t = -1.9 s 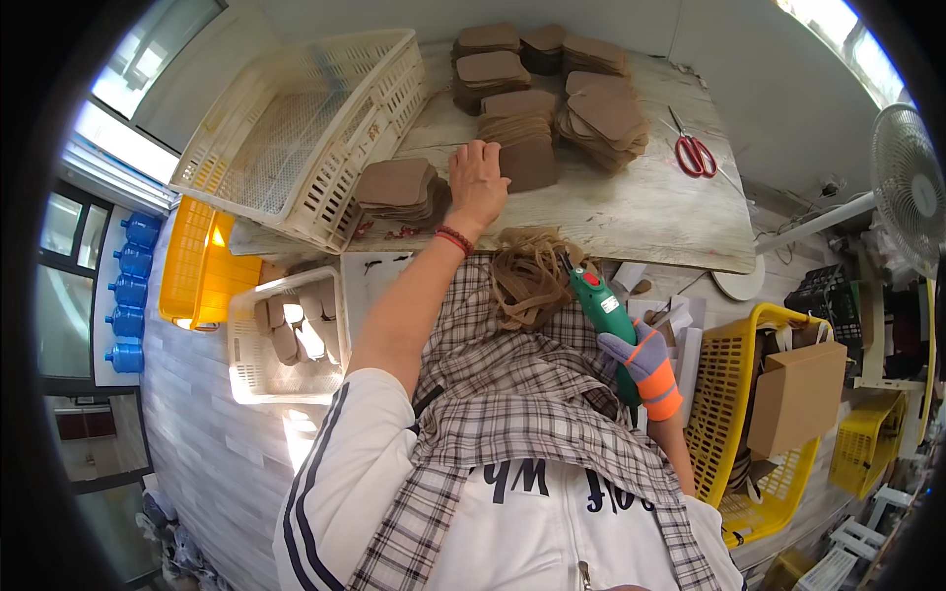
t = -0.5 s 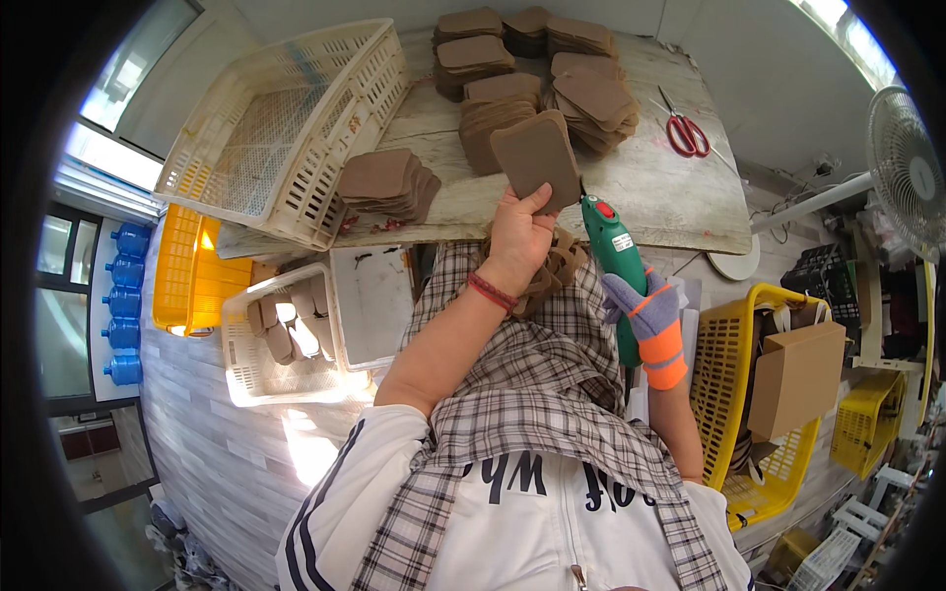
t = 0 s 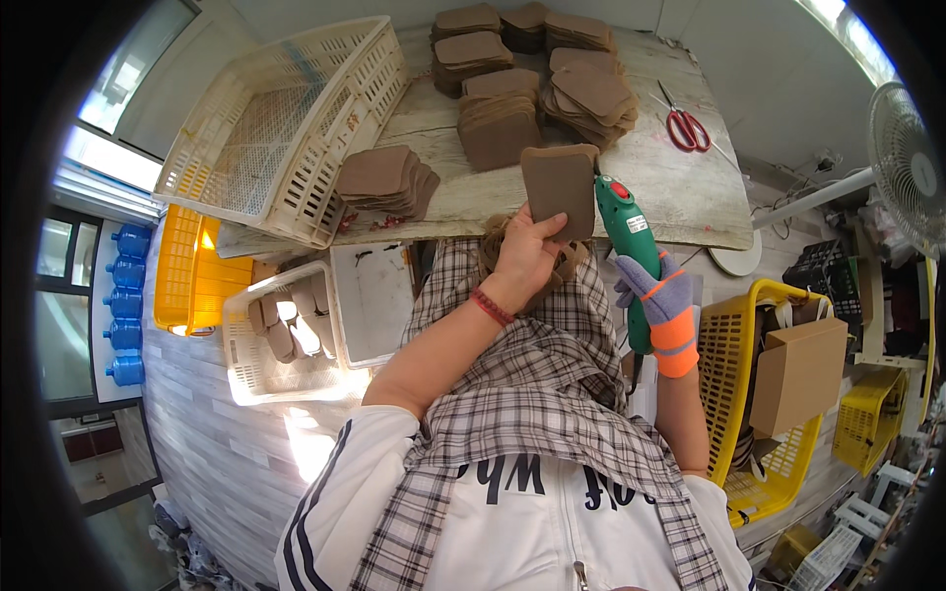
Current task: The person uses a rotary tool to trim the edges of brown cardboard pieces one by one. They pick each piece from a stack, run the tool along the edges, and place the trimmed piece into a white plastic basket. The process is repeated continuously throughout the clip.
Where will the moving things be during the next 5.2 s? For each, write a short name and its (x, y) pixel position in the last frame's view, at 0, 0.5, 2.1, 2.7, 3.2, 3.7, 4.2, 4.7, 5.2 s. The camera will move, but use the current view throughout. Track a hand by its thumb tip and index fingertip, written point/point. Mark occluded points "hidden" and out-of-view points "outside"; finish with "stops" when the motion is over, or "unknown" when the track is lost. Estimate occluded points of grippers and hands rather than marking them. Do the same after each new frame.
green electric cutter: (628, 232) (631, 266) (581, 294) (573, 291) (579, 279) (595, 283) (600, 283) (598, 280) (615, 264)
brown rounded rectangular piece: (560, 192) (541, 213) (483, 252) (501, 273) (434, 214) (372, 171) stops
brown rounded rectangular piece: (500, 143) (500, 143) (500, 143) (500, 143) (500, 143) (500, 143) (513, 158) (521, 168) (538, 161)
left hand: (563, 214)/(560, 193) (526, 231)/(535, 205) (474, 232)/(477, 219) (501, 256)/(503, 245) (423, 194)/(426, 166) (468, 149)/(465, 120) (492, 171)/(482, 145) (503, 184)/(485, 163) (522, 169)/(516, 160)
right hand: (621, 258)/(626, 257) (628, 301)/(638, 288) (588, 328)/(594, 314) (581, 328)/(589, 310) (581, 311)/(588, 295) (594, 315)/(604, 301) (598, 314)/(607, 305) (598, 308)/(604, 301) (609, 294)/(617, 286)

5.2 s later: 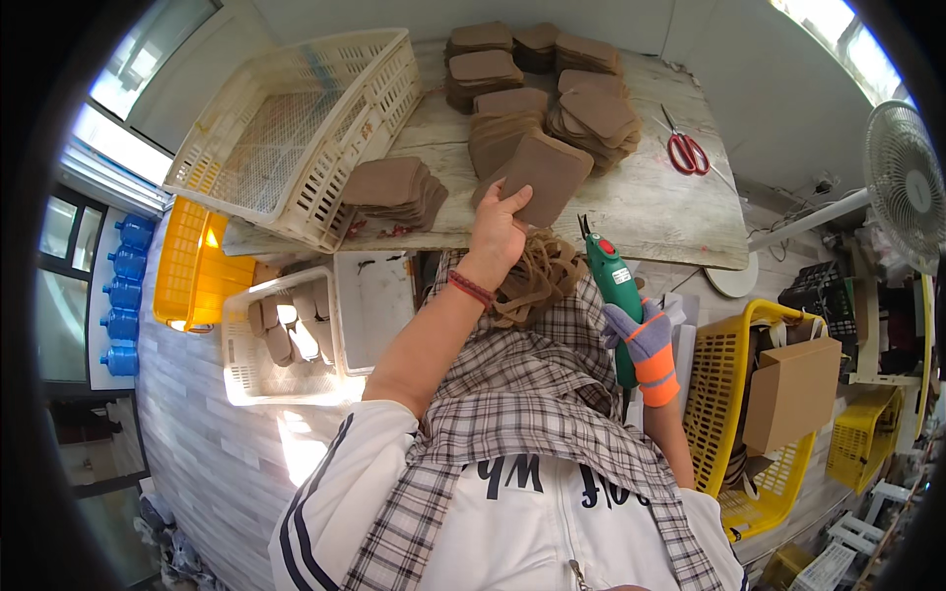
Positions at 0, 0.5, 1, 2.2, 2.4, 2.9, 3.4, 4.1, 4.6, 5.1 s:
green electric cutter: (613, 281) (633, 274) (637, 272) (621, 295) (616, 289) (608, 297) (596, 304) (580, 302) (587, 297) (601, 299)
brown rounded rectangular piece: (544, 179) (562, 163) (576, 175) (546, 238) (543, 251) (519, 255) (509, 257) (512, 283) (413, 189) (384, 178)
left hand: (528, 186)/(522, 177) (560, 181)/(550, 165) (577, 193)/(568, 174) (531, 246)/(539, 224) (531, 258)/(540, 237) (504, 247)/(508, 231) (499, 238)/(500, 230) (513, 271)/(517, 260) (403, 177)/(404, 160) (486, 198)/(476, 169)
right hand: (607, 309)/(614, 302) (621, 303)/(629, 296) (623, 299)/(630, 294) (615, 328)/(627, 310) (610, 323)/(622, 306) (608, 331)/(614, 316) (600, 341)/(608, 323) (583, 338)/(593, 321) (586, 329)/(595, 311) (598, 330)/(607, 318)

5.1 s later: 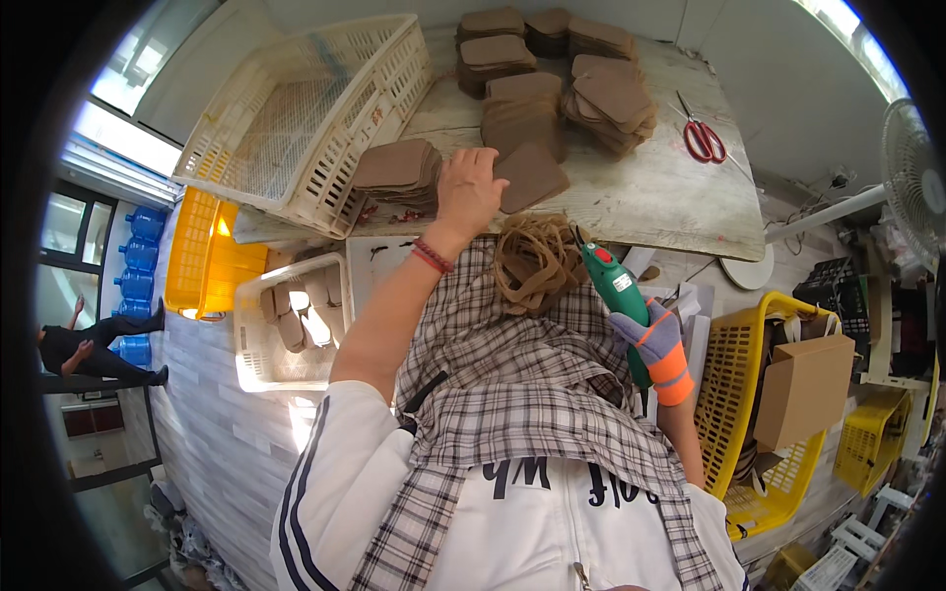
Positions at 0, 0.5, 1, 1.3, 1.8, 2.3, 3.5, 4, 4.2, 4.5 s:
green electric cutter: (615, 287) (620, 273) (633, 253) (636, 250) (647, 240) (639, 280) (603, 287) (590, 284) (580, 274) (609, 279)
brown rounded rectangular piece: (531, 177) (533, 155) (549, 148) (562, 160) (582, 197) (556, 223) (514, 240) (524, 270) (522, 283) (397, 164)
left hand: (498, 182)/(488, 153) (526, 177)/(517, 161) (558, 168)/(549, 151) (572, 183)/(565, 163) (582, 218)/(582, 198) (539, 239)/(553, 212) (502, 216)/(506, 209) (528, 251)/(532, 243) (527, 260)/(534, 249) (385, 150)/(386, 139)
right hand: (612, 318)/(621, 306) (615, 302)/(624, 297) (623, 282)/(631, 274) (625, 279)/(633, 271) (637, 270)/(644, 267) (634, 314)/(645, 296) (605, 322)/(613, 301) (595, 320)/(604, 302) (586, 312)/(593, 293) (607, 310)/(613, 295)

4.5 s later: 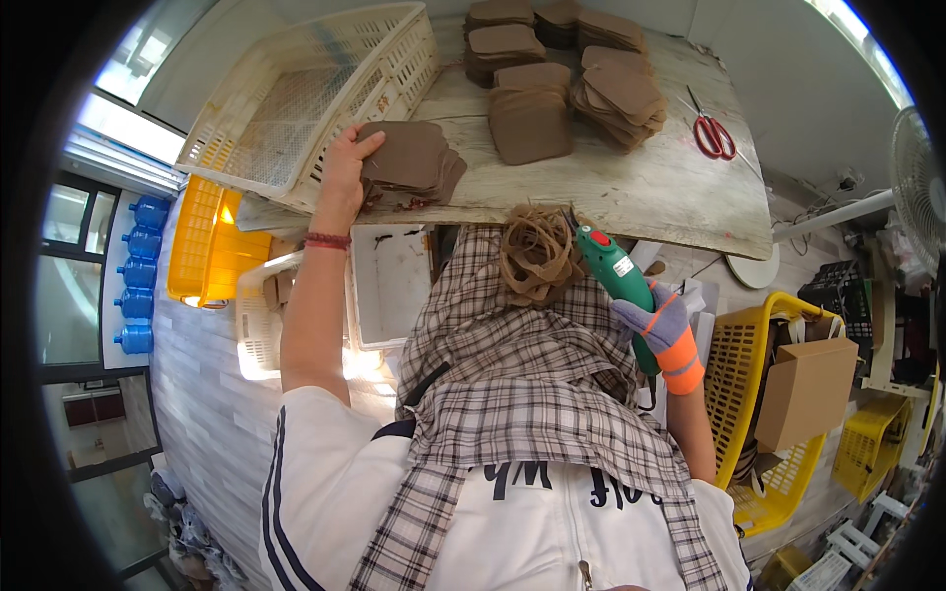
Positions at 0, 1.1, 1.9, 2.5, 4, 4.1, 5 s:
green electric cutter: (615, 272) (625, 278) (639, 254) (658, 244) (615, 280) (612, 280) (585, 274)
brown rounded rectangular piece: (532, 136) (555, 156) (570, 143) (603, 187) (523, 231) (519, 228) (532, 281)
left hand: (390, 138)/(392, 128) (532, 174)/(518, 158) (575, 165)/(566, 147) (602, 206)/(600, 188) (510, 220)/(512, 206) (507, 215)/(508, 202) (539, 260)/(542, 249)
right hand: (613, 304)/(619, 289) (620, 303)/(628, 294) (627, 282)/(637, 271) (647, 273)/(655, 270) (616, 314)/(624, 299) (614, 315)/(622, 300) (591, 308)/(601, 291)

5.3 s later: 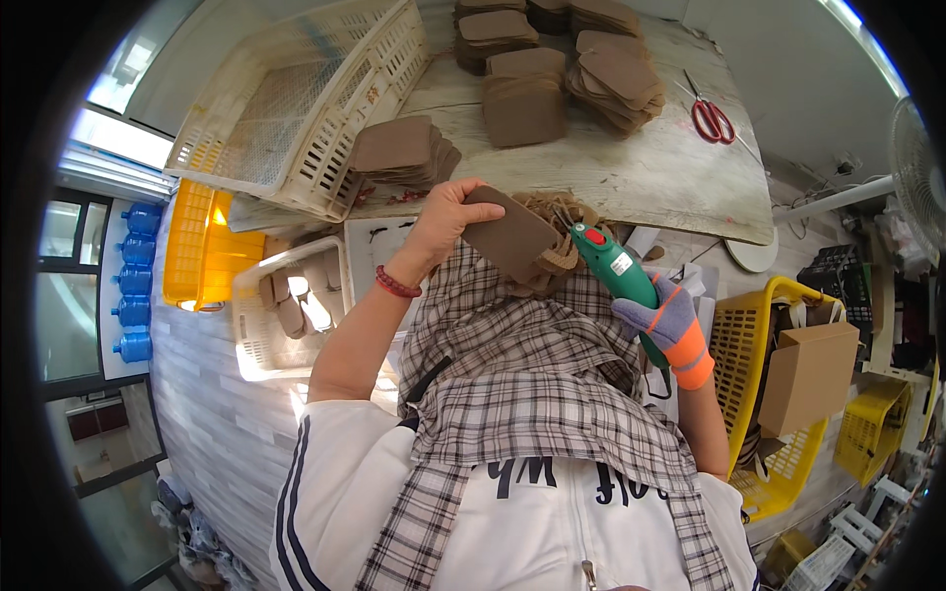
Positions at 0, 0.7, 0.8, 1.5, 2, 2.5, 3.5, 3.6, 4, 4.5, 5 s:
green electric cutter: (615, 269) (617, 267) (617, 267) (625, 270) (627, 256) (643, 242) (662, 249) (660, 252) (639, 260) (630, 265) (610, 274)
brown rounded rectangular piece: (510, 232) (393, 142) stops
brown rounded rectangular piece: (526, 120) (526, 120) (526, 120) (526, 120) (544, 129) (570, 132) (579, 190) (576, 194) (560, 229) (533, 219) (532, 242)
left hand: (504, 212)/(505, 204) (371, 124)/(365, 118) (372, 125)/(365, 117) (506, 135)/(503, 101) (533, 149)/(520, 136) (575, 151)/(561, 133) (567, 210)/(576, 183) (563, 209)/(573, 183) (548, 240)/(564, 216) (523, 205)/(520, 187) (535, 228)/(536, 211)
right hand: (614, 302)/(624, 281) (615, 301)/(627, 282) (617, 301)/(628, 283) (621, 303)/(632, 292) (622, 285)/(631, 278) (633, 272)/(641, 259) (655, 282)/(663, 271) (654, 286)/(663, 274) (634, 297)/(645, 280) (628, 300)/(636, 284) (613, 308)/(620, 293)

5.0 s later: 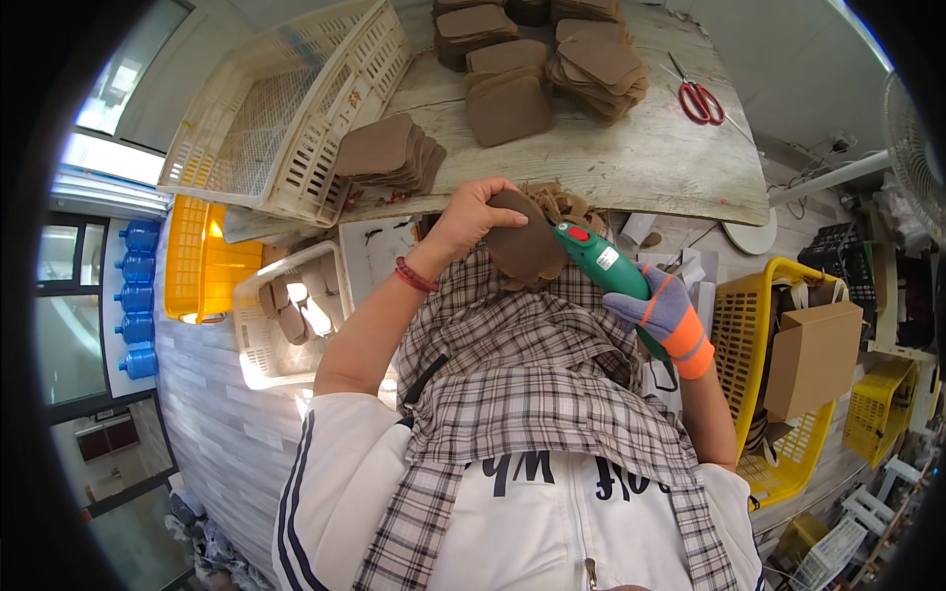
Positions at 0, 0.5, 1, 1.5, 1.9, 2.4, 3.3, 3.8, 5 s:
green electric cutter: (603, 263) (592, 242) (616, 253) (620, 252) (622, 248) (626, 223) (650, 212) (643, 249) (599, 259)
brown rounded rectangular piece: (522, 235) (520, 250) (373, 139) stops
brown rounded rectangular piece: (510, 111) (510, 111) (510, 111) (510, 111) (512, 120) (528, 114) (579, 174) (549, 194) (518, 231)
left hand: (524, 221)/(525, 204) (522, 231)/(531, 191) (349, 126)/(345, 116) (494, 124)/(487, 97) (501, 144)/(480, 120) (542, 137)/(526, 119) (579, 199)/(577, 170) (529, 212)/(548, 179) (518, 209)/(518, 199)
right hand: (607, 298)/(614, 282) (595, 279)/(604, 260) (616, 288)/(625, 273) (619, 283)/(628, 275) (618, 275)/(627, 268) (619, 254)/(628, 247) (642, 241)/(650, 238) (640, 286)/(651, 265) (604, 296)/(612, 277)

